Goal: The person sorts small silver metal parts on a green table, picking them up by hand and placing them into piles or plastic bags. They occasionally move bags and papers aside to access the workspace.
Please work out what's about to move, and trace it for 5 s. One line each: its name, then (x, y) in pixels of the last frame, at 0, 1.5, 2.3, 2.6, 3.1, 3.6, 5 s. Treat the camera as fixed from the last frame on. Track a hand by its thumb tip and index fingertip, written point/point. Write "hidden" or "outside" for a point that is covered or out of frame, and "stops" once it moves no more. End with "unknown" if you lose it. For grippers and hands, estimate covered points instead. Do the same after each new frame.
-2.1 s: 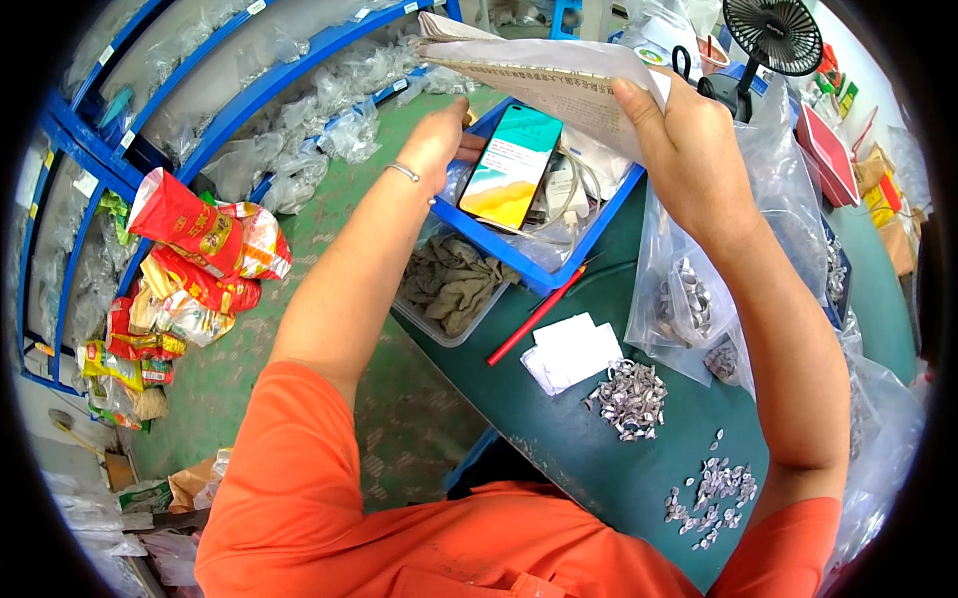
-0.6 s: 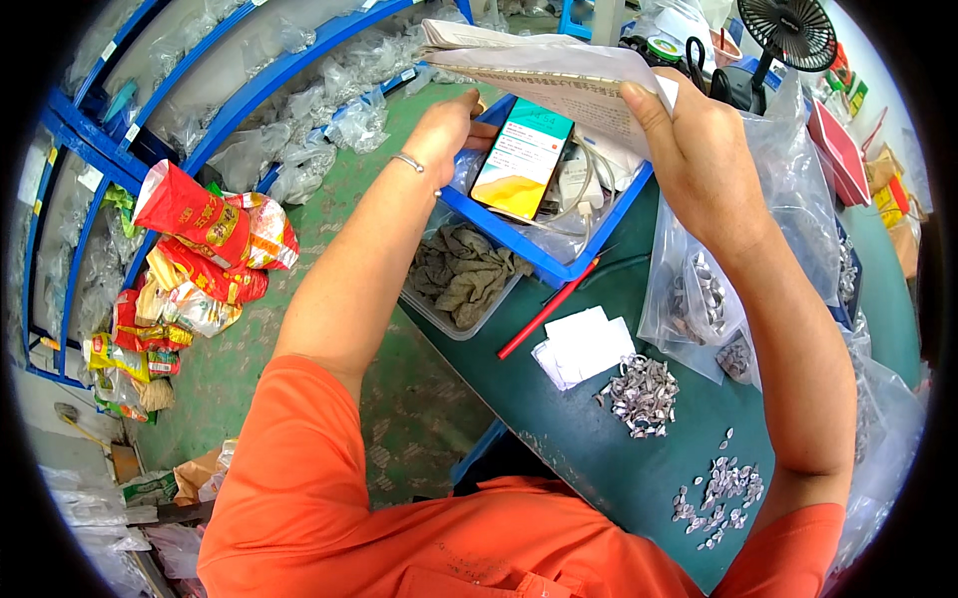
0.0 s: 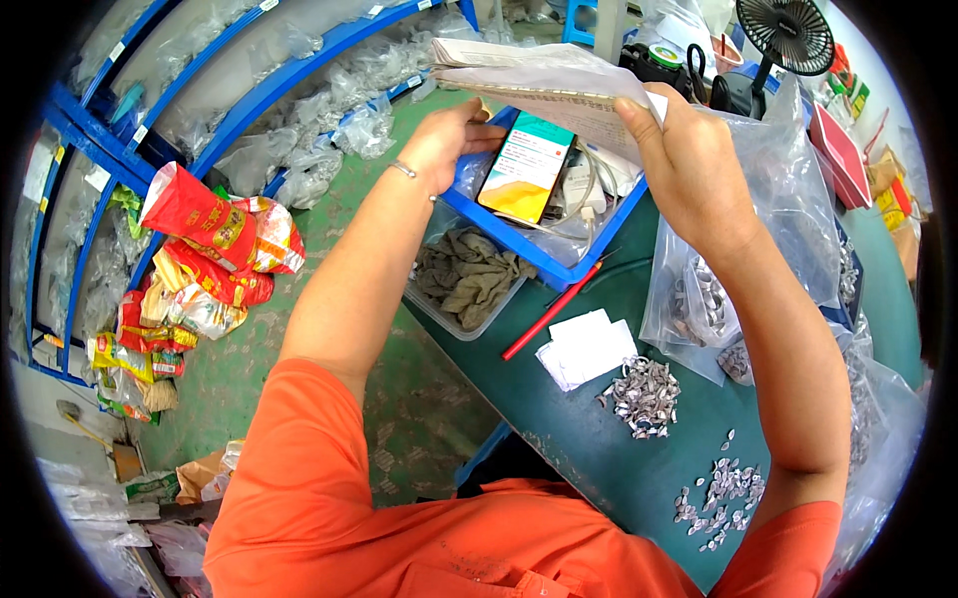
stack of printed papers: (551, 85) (550, 97) (547, 151) stops
left hand: (477, 97)/(489, 116) (593, 396)/(596, 389) (569, 378)/(577, 369) (560, 372)/(567, 360) (563, 388)/(568, 374) (642, 492)/(655, 492) (641, 486)/(653, 484)
right hand: (621, 104)/(639, 110) (602, 134)/(624, 127) (711, 489)/(719, 475) (711, 499)/(718, 496) (758, 502)/(763, 496) (722, 512)/(728, 508) (742, 511)/(748, 504)

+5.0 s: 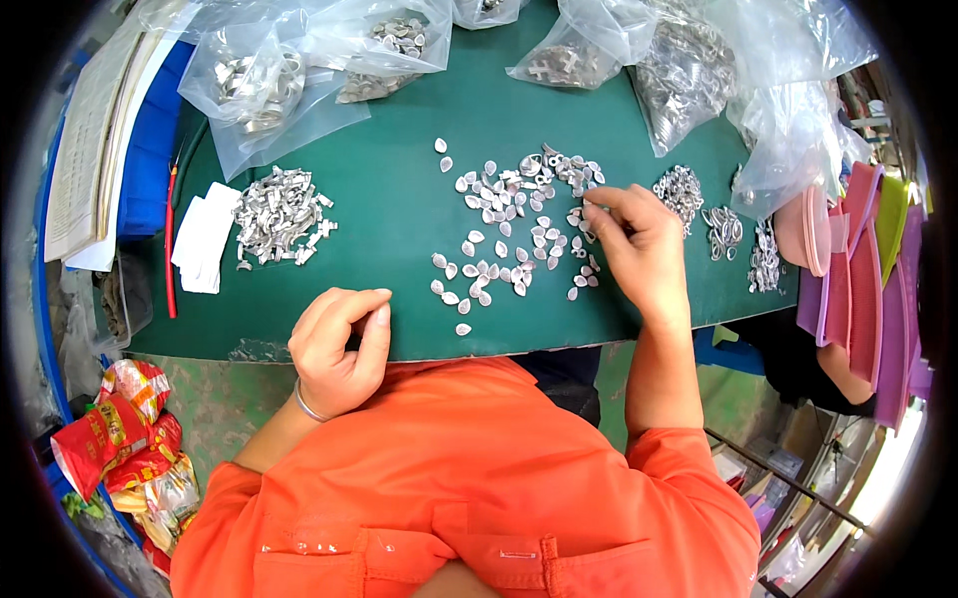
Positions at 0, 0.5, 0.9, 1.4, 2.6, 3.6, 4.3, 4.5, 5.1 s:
small silver cross-shaped part: (585, 203) (610, 215) (625, 215) (597, 180) hidden hidden hidden hidden hidden
left hand: (375, 303)/(381, 291) (379, 307)/(382, 297) (380, 307)/(382, 296) (385, 313)/(388, 306) (393, 310)/(394, 299) (397, 304)/(403, 296) stops
right hand: (594, 212)/(593, 199) (624, 215)/(610, 210) (641, 211)/(624, 204) (610, 176)/(598, 174) (449, 102)/(431, 93) (593, 264)/(599, 258) (618, 229)/(620, 217) (612, 233)/(616, 226) (612, 210)/(594, 193)

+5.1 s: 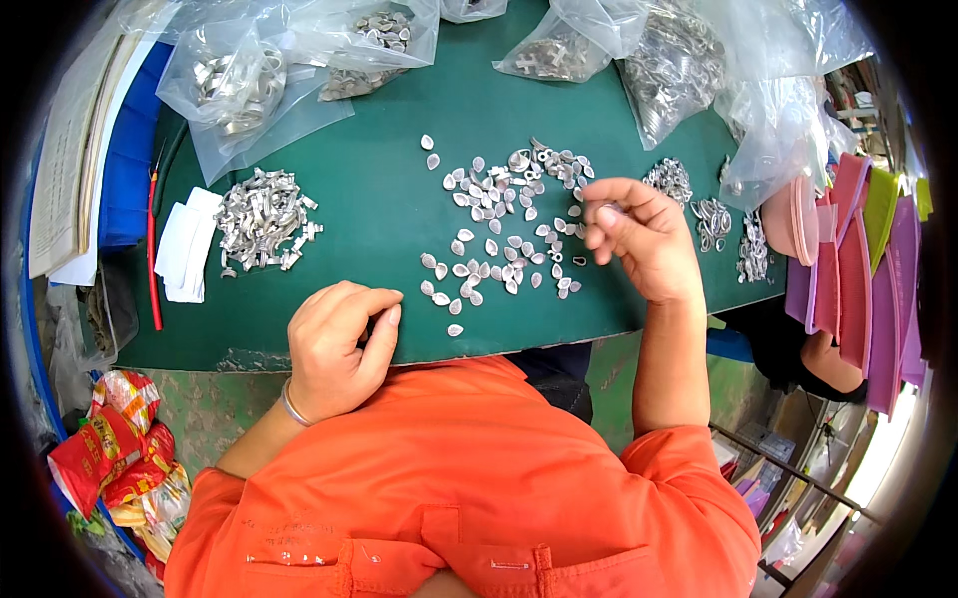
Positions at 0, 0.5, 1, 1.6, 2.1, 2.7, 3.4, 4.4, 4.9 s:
left hand: (388, 307)/(394, 299) (390, 306)/(392, 300) (430, 246)/(437, 234) (454, 189)/(453, 179) (446, 171)/(446, 164) (406, 167)/(436, 159) (430, 194)/(441, 160) (410, 159)/(485, 180) (234, 183)/(249, 149)
right hand: (602, 205)/(583, 189) (538, 182)/(535, 171) (521, 202)/(526, 194) (519, 185)/(524, 177) (555, 147)/(535, 142) (601, 116)/(581, 112) (501, 193)/(512, 182) (531, 202)/(511, 167) (585, 216)/(575, 206)

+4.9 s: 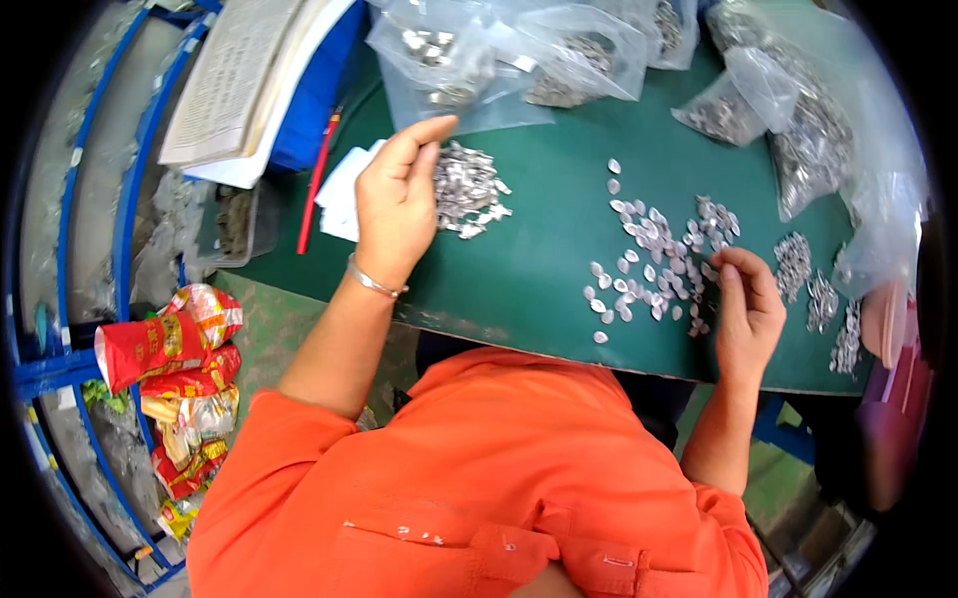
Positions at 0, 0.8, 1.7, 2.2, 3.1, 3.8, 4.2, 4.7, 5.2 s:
left hand: (433, 147)/(452, 122) (442, 175)/(453, 162) (563, 308)/(581, 294) (556, 319)/(568, 309) stops
right hand: (725, 267)/(719, 255) (675, 264)/(678, 242) (713, 239)/(713, 225) (749, 230)/(747, 223) (708, 201)/(704, 190) (690, 229)/(686, 219) (502, 199)/(470, 182) (682, 231)/(684, 219) (703, 312)/(705, 301)

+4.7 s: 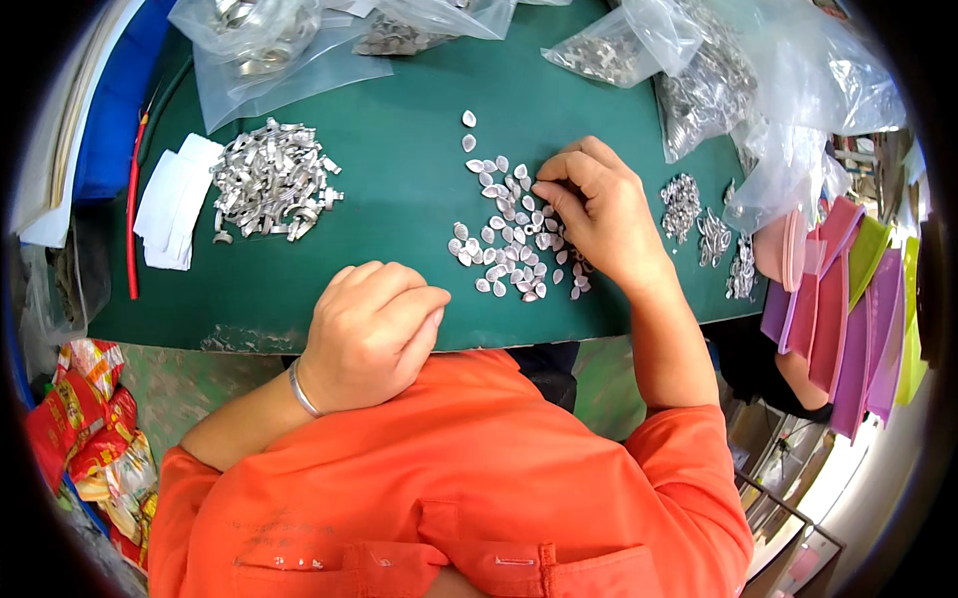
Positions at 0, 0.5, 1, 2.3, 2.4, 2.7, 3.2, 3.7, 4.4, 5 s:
small silver loop clasp: hidden (579, 263) (574, 258) (711, 216) (708, 211) hidden hidden hidden hidden hidden
left hand: (429, 309)/(437, 302) (424, 306)/(432, 297) (424, 304)/(432, 297) (413, 303)/(426, 294) stops
right hand: (556, 183)/(558, 170) (587, 267)/(588, 256) (580, 264)/(578, 242) (705, 206)/(710, 197) (699, 206)/(703, 195) (668, 205)/(663, 187) (566, 224)/(571, 209) (566, 235)/(565, 219) (685, 234)/(688, 222) (652, 245)/(659, 236)

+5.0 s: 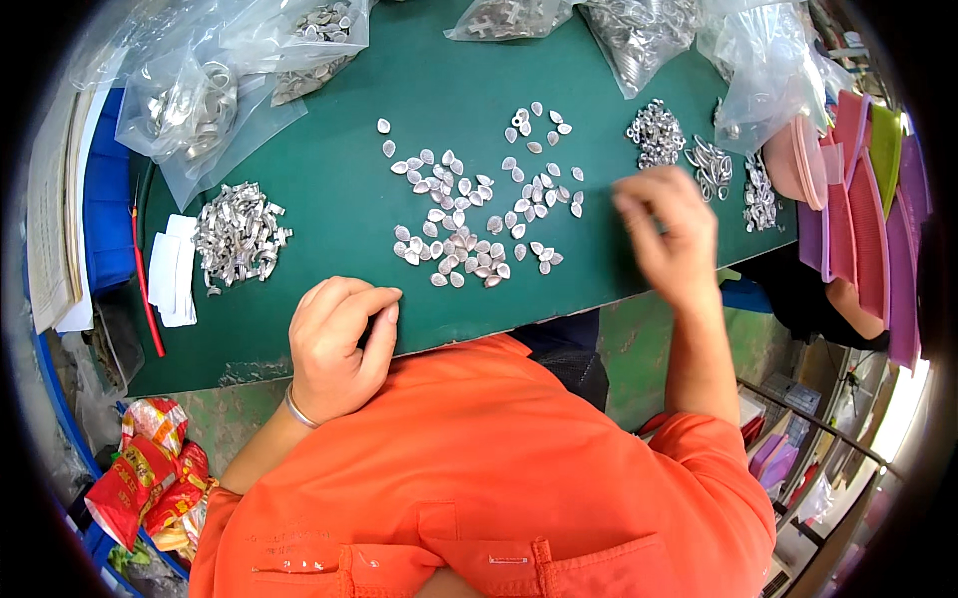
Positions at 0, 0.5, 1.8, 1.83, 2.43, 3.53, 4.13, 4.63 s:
left hand: (388, 308)/(391, 298) (379, 307)/(388, 296) (430, 258)/(439, 250) (430, 260)/(439, 252) (438, 269)/(439, 244) (436, 230)/(437, 201) (428, 232)/(429, 206) (392, 142)/(401, 104)
right hand: (637, 196)/(641, 184) (572, 219)/(568, 203) (501, 275)/(502, 251) (491, 280)/(490, 255) (513, 253)/(505, 240) (504, 195)/(498, 178) (548, 193)/(550, 181) (556, 207)/(552, 165)

